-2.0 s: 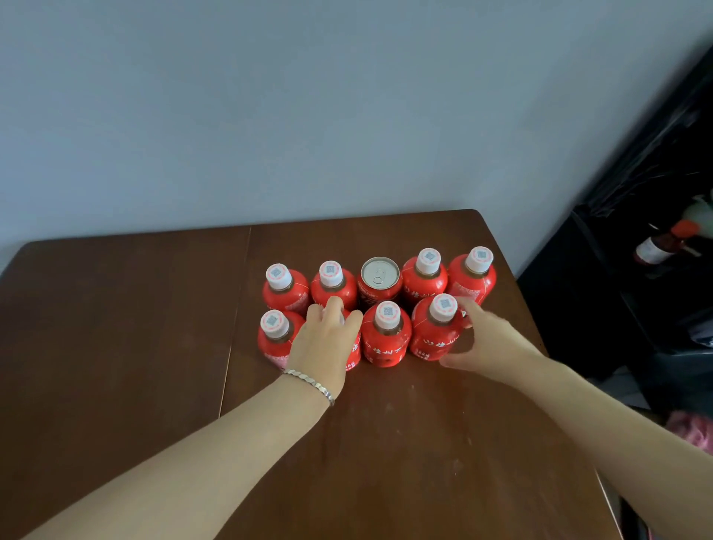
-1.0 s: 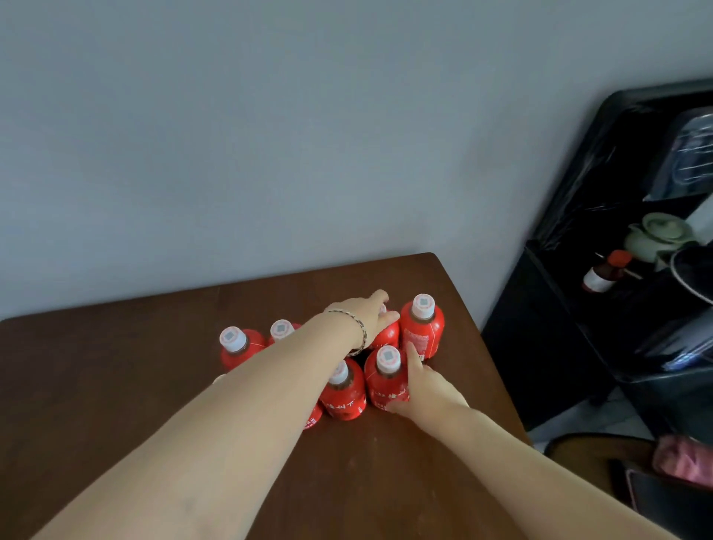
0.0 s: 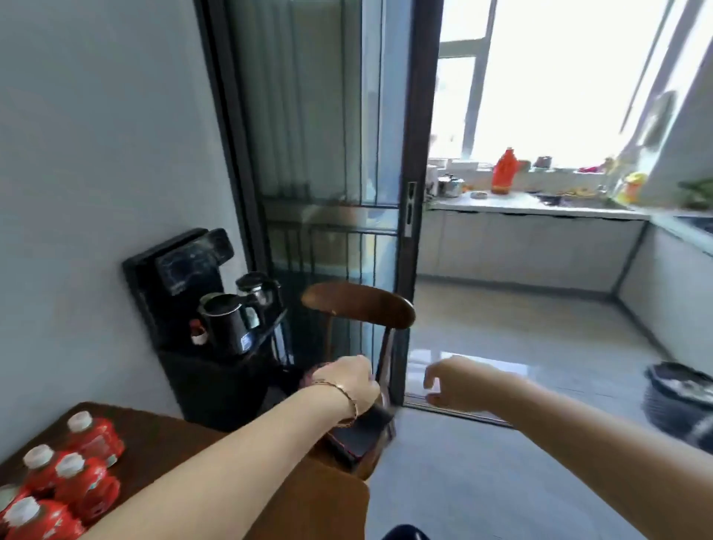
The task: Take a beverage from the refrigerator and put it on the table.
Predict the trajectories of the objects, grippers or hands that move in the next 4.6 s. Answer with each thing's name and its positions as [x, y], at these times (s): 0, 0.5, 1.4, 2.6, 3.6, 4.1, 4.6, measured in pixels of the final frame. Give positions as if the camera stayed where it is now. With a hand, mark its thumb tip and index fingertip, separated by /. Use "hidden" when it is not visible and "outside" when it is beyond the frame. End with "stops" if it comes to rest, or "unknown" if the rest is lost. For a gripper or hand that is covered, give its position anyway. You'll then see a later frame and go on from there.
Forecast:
left hand: [375, 375]/[370, 377] outside unknown
right hand: [424, 392]/[426, 387] outside unknown

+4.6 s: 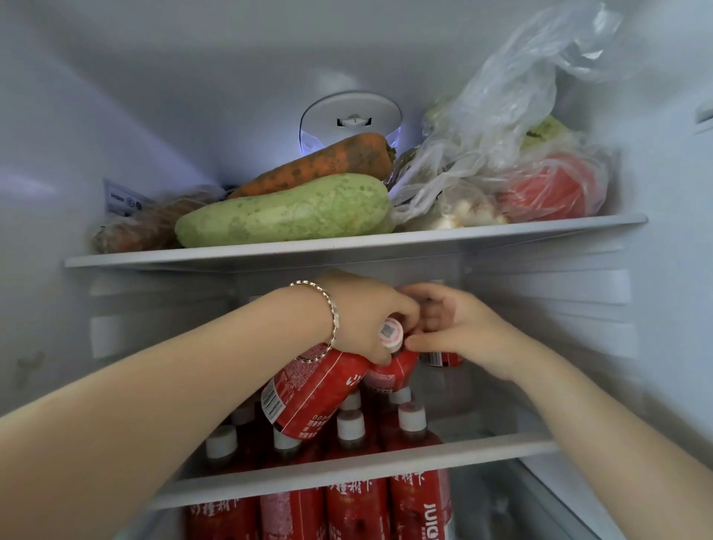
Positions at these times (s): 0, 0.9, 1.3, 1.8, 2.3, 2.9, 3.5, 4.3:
red juice bottle with white cap: [315, 387] [276, 416] [249, 436] hidden hidden hidden hidden hidden
red juice bottle with white cap: [390, 360] [376, 366] [371, 369] hidden hidden hidden hidden hidden
red juice bottle with white cap: [441, 345] [417, 346] [439, 384] hidden hidden hidden hidden hidden
left hand: [396, 361]/[409, 331] [394, 343]/[375, 313] [340, 413]/[301, 376] unknown
right hand: [404, 353]/[391, 298] [413, 388]/[421, 346] [415, 413]/[430, 363] unknown

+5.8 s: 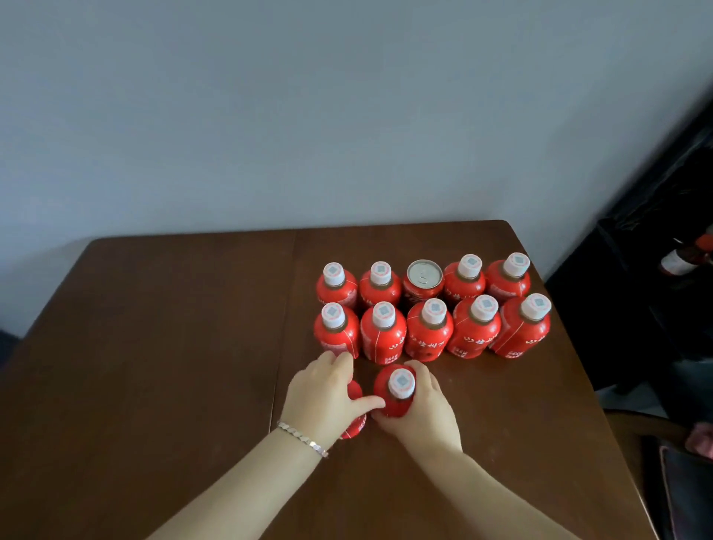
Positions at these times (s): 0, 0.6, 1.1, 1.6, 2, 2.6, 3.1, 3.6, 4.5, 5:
red juice bottle with white cap: [350, 410] [336, 377] [334, 382] [334, 382] hidden hidden hidden hidden hidden hidden
red juice bottle with white cap: [397, 390] [384, 373] [385, 381] [385, 381] hidden hidden hidden hidden hidden hidden
left hand: [387, 389]/[351, 371] [356, 376]/[329, 353] [358, 445]/[340, 445] outside unknown
right hand: [368, 410]/[397, 362] [357, 394]/[395, 352] [407, 460]/[413, 424] outside unknown

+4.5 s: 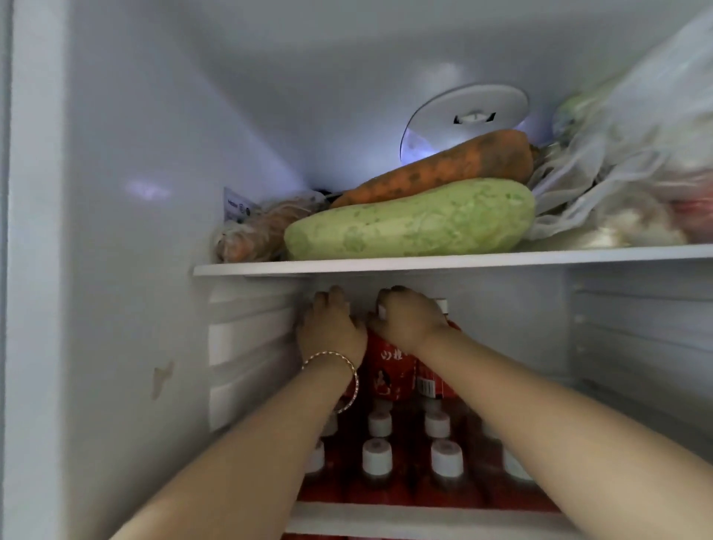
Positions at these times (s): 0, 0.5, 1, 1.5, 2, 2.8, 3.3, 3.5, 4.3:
red juice bottle with white cap: [334, 351] [363, 355] [344, 386] [339, 391] [341, 375] [342, 443] hidden hidden hidden
red juice bottle with white cap: [390, 359] [468, 375] [448, 372] [455, 374] [507, 376] [454, 422] hidden hidden hidden
red juice bottle with white cap: [438, 362] [438, 362] [452, 346] [485, 367] [488, 373] [495, 386] hidden hidden hidden
left hand: [354, 315]/[339, 289] [383, 326]/[382, 313] [377, 344]/[371, 327] [384, 351]/[377, 334] [394, 358]/[388, 339] [358, 342]/[320, 333] unknown
right hand: [366, 313]/[380, 304] [462, 305]/[448, 274] [426, 316]/[429, 301] [431, 314]/[439, 313] [510, 331]/[533, 332] [508, 342]/[516, 354] unknown

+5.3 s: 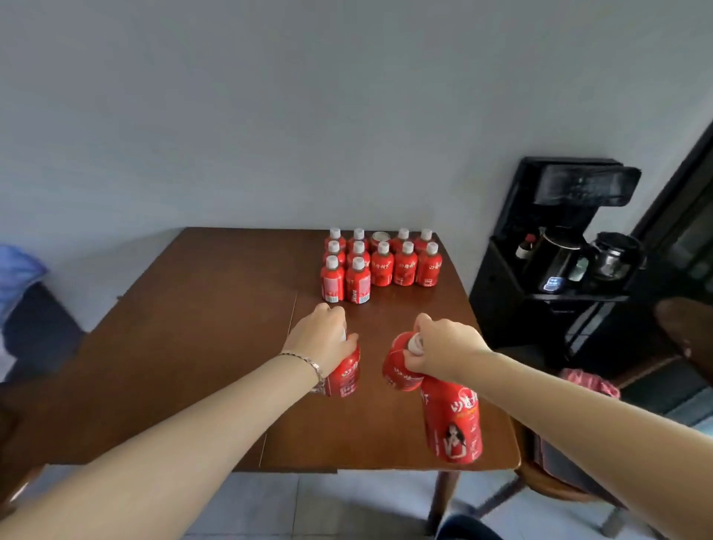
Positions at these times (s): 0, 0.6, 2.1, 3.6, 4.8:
red juice bottle with white cap: [341, 370] [337, 263] [386, 259] [381, 259] hidden
red juice bottle with white cap: [451, 416] [394, 291] [438, 266] [426, 256] hidden
red juice bottle with white cap: [403, 362] [376, 261] [416, 259] [404, 257] hidden
left hand: [359, 328]/[342, 325] [354, 272]/[343, 266] [413, 301]/[413, 276] [450, 334]/[450, 339] unknown
right hand: [404, 347]/[420, 332] [386, 262]/[394, 260] [427, 280]/[441, 267] [475, 365]/[476, 372] unknown

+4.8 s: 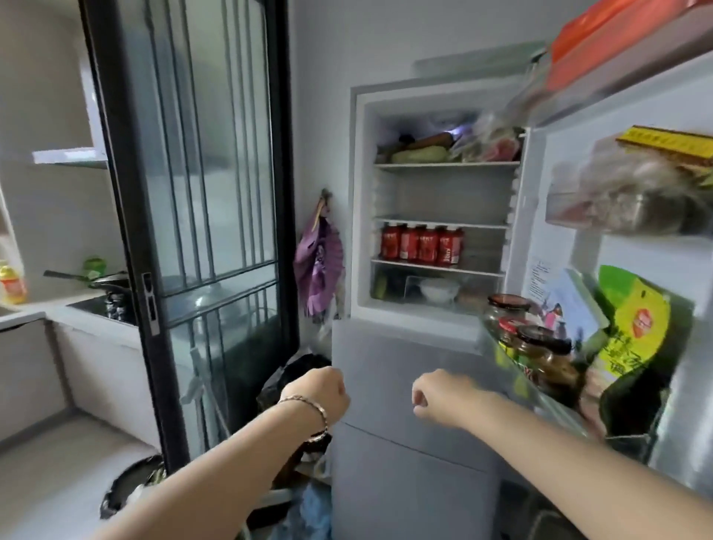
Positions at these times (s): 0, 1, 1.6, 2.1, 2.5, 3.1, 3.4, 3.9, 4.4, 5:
red bottle with JUICE lettering: [450, 246] [443, 240] [436, 240] [401, 243] [398, 243] [393, 242] [384, 245] [371, 251] [369, 250] [365, 249]
red juice bottle with white cap: [429, 245] [429, 245] [429, 245] [429, 245] [430, 245] [423, 247] [407, 253] [396, 259] [394, 260] [392, 263]
left hand: [340, 389]/[341, 394] [403, 259]/[406, 260] [424, 237]/[431, 231] [417, 227]/[411, 231] [417, 226]/[408, 233] [413, 241]/[414, 229] [408, 241]/[400, 245] [400, 241]/[390, 245] [399, 244]/[388, 247] [399, 248]/[387, 250]
right hand: [416, 403]/[416, 402] [436, 240]/[458, 238] [427, 246]/[450, 236] [426, 237]/[430, 233] [415, 244]/[438, 236] [408, 256]/[423, 235] [397, 265]/[406, 243] [396, 239]/[421, 233] [407, 247]/[425, 233] [408, 232]/[415, 234]

